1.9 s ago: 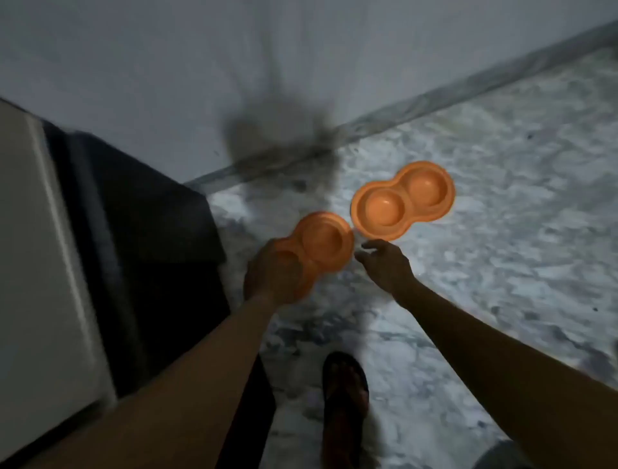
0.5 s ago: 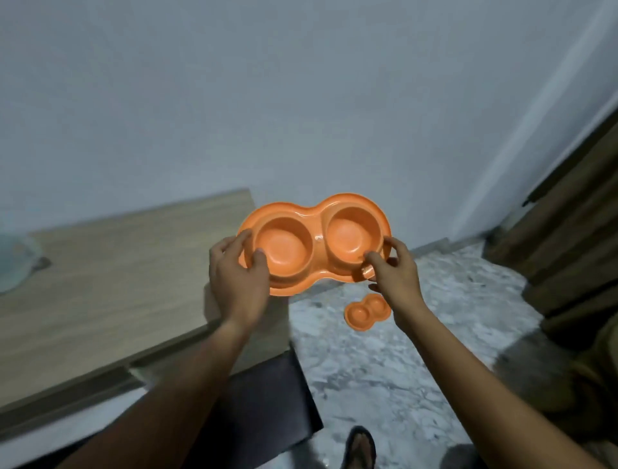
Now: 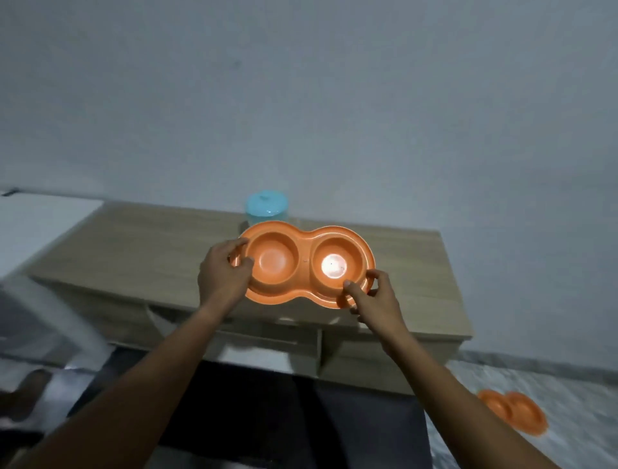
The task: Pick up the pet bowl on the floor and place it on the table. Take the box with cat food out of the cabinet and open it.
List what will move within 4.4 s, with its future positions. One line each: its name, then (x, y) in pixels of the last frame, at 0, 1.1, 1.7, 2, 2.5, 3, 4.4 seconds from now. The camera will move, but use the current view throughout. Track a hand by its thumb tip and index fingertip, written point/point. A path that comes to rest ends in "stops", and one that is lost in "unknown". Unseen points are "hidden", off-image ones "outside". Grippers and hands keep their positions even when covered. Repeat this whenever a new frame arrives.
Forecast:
orange double pet bowl: (304, 264) (215, 264) stops
clear plastic cat food box: hidden hidden hidden hidden (207, 322) (168, 343) (142, 239)
clear lid with blue seal: hidden hidden hidden hidden (212, 316) (175, 334) (150, 232)
left hand: (249, 259)/(247, 240) (166, 258)/(167, 249) (140, 342)/(141, 330) (178, 329)/(170, 320) (191, 318)/(190, 320) (150, 337)/(149, 337) (129, 226)/(128, 228)
right hand: (343, 281)/(363, 272) (229, 271)/(252, 274) (196, 353)/(211, 344) (205, 337)/(218, 330) (228, 321)/(219, 322) (186, 351)/(186, 344) (160, 231)/(173, 232)

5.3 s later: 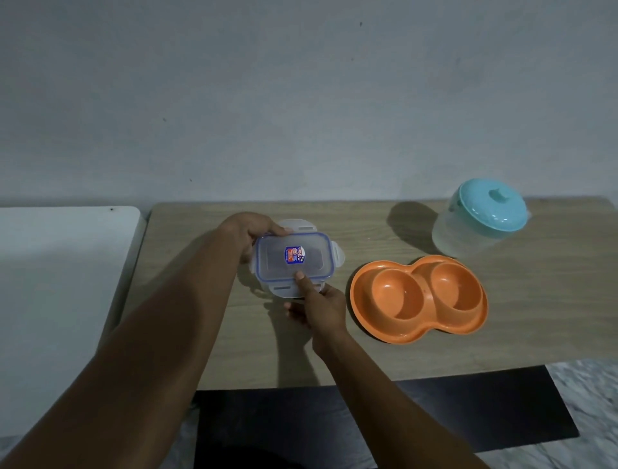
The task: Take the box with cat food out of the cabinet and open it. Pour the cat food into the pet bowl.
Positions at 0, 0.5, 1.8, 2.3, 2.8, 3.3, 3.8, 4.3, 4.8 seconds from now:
clear plastic cat food box: (294, 265) (295, 270) (306, 268) (429, 265) (475, 278) stops
clear lid with blue seal: (295, 256) (300, 253) (288, 329) stops
left hand: (294, 239)/(291, 248) (290, 235)/(288, 233) (275, 272)/(279, 268) (397, 290)/(370, 257) (424, 334)/(388, 276) stops
right hand: (298, 274)/(295, 278) (302, 275)/(307, 287) (347, 270)/(349, 265) (464, 271)/(466, 248) (490, 276)/(500, 238) (485, 279)/(502, 235) (481, 281)/(499, 236) stops

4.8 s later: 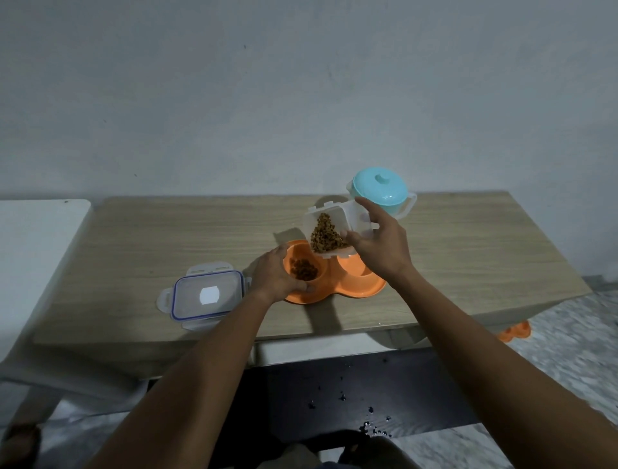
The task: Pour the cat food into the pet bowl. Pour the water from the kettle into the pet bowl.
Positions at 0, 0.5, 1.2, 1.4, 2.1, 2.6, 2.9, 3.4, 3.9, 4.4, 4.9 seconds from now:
clear plastic cat food box: (339, 229) (342, 227) (285, 209) stops
clear pitcher with blue lid: (380, 195) (380, 195) (380, 195) (380, 195) (380, 195) (380, 200) (386, 201) (420, 215) (431, 237) (437, 240) (438, 239)
left hand: (318, 290)/(299, 250) (320, 291)/(299, 249) (317, 285)/(291, 242) (317, 286)/(291, 244) (337, 285)/(309, 237) (346, 284)/(319, 238) stops
right hand: (341, 232)/(357, 198) (350, 224)/(370, 199) (305, 199)/(310, 197) (301, 202)/(304, 205) (398, 192)/(394, 185) (403, 180)/(398, 202) (406, 184)/(405, 197) (442, 188)/(438, 208) (436, 206)/(453, 223) (434, 210)/(461, 227) (435, 209)/(453, 227)

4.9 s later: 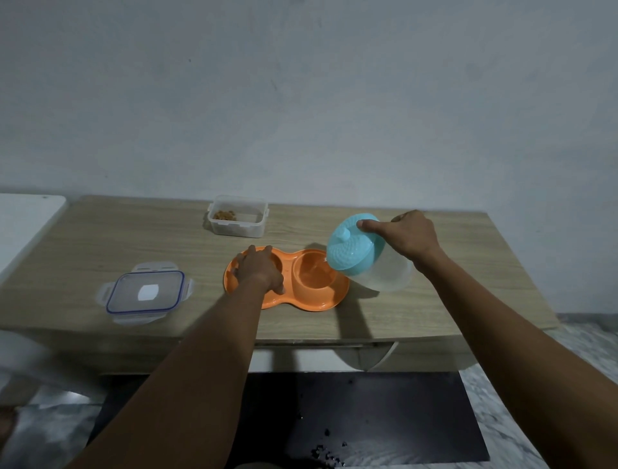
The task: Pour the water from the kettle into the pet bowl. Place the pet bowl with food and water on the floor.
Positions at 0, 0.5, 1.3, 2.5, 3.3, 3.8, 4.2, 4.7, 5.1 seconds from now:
orange double pet bowl: (287, 278) (287, 278) (287, 278) (287, 278) (287, 278) (289, 280) (304, 274) (430, 262) outside
clear pitcher with blue lid: (368, 252) (371, 250) (376, 248) (361, 225) (322, 212) stops
left hand: (283, 292)/(267, 246) (284, 292)/(267, 246) (283, 292)/(267, 246) (285, 293)/(267, 246) (287, 290)/(266, 243) (246, 268)/(242, 263) (254, 260)/(250, 250) (404, 254)/(386, 240) (614, 273)/(575, 256)
right hand: (360, 221)/(384, 241) (362, 219)/(389, 236) (365, 217)/(398, 233) (384, 196)/(386, 219) (360, 195)/(359, 211) (339, 271)/(338, 279) (354, 270)/(360, 273) (511, 269)/(504, 267) outside

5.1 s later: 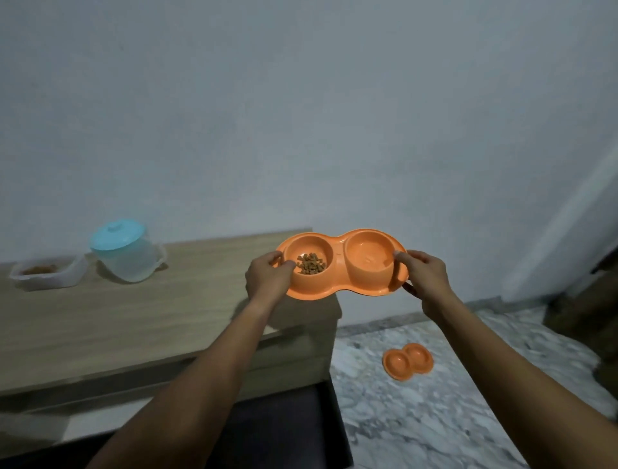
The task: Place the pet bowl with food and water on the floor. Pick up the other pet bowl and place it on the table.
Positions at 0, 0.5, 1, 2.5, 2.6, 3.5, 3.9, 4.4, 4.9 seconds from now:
orange double pet bowl: (340, 264) (439, 262) (418, 290) (361, 364) stops
orange double pet bowl: (408, 361) (408, 361) (408, 361) (408, 361) (408, 361) (420, 345) (443, 283) (404, 235) (200, 272)
left hand: (292, 258)/(281, 250) (401, 251)/(386, 243) (388, 289)/(386, 287) (373, 359)/(365, 354) (386, 357)/(377, 353) (408, 350)/(397, 344) (422, 285)/(412, 276) (369, 240)/(353, 222) (141, 295)/(122, 267)
right hand: (397, 254)/(399, 253) (496, 258)/(493, 260) (456, 289)/(454, 284) (390, 355)/(392, 352) (400, 354)/(403, 351) (439, 346)/(443, 346) (472, 294)/(478, 293) (447, 238)/(449, 227) (251, 266)/(263, 250)

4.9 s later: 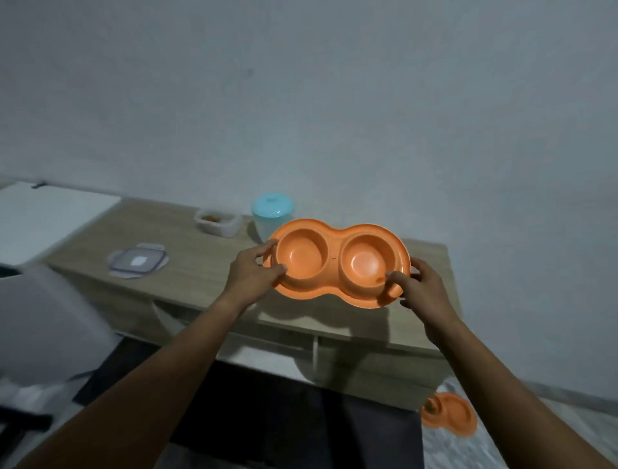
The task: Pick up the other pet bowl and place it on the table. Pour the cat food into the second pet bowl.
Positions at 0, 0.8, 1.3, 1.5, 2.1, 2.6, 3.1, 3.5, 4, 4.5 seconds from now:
orange double pet bowl: (336, 262) (211, 271) (221, 267) (219, 266) (225, 270) stops
clear plastic cat food box: (218, 222) (218, 222) (218, 222) (218, 222) (218, 221) (214, 220) (217, 228) (211, 227) stops
left hand: (286, 267)/(276, 238) (174, 274)/(167, 257) (178, 269)/(183, 248) (175, 277)/(190, 244) (177, 278)/(193, 247) (174, 276)/(192, 245) (185, 272)/(195, 242) stops
right hand: (387, 271)/(399, 258) (241, 268)/(261, 261) (242, 260)/(260, 255) (219, 237)/(234, 235) (230, 215)/(233, 224) (222, 217)/(225, 215) (216, 227)/(239, 216) (208, 228)/(233, 214) stops

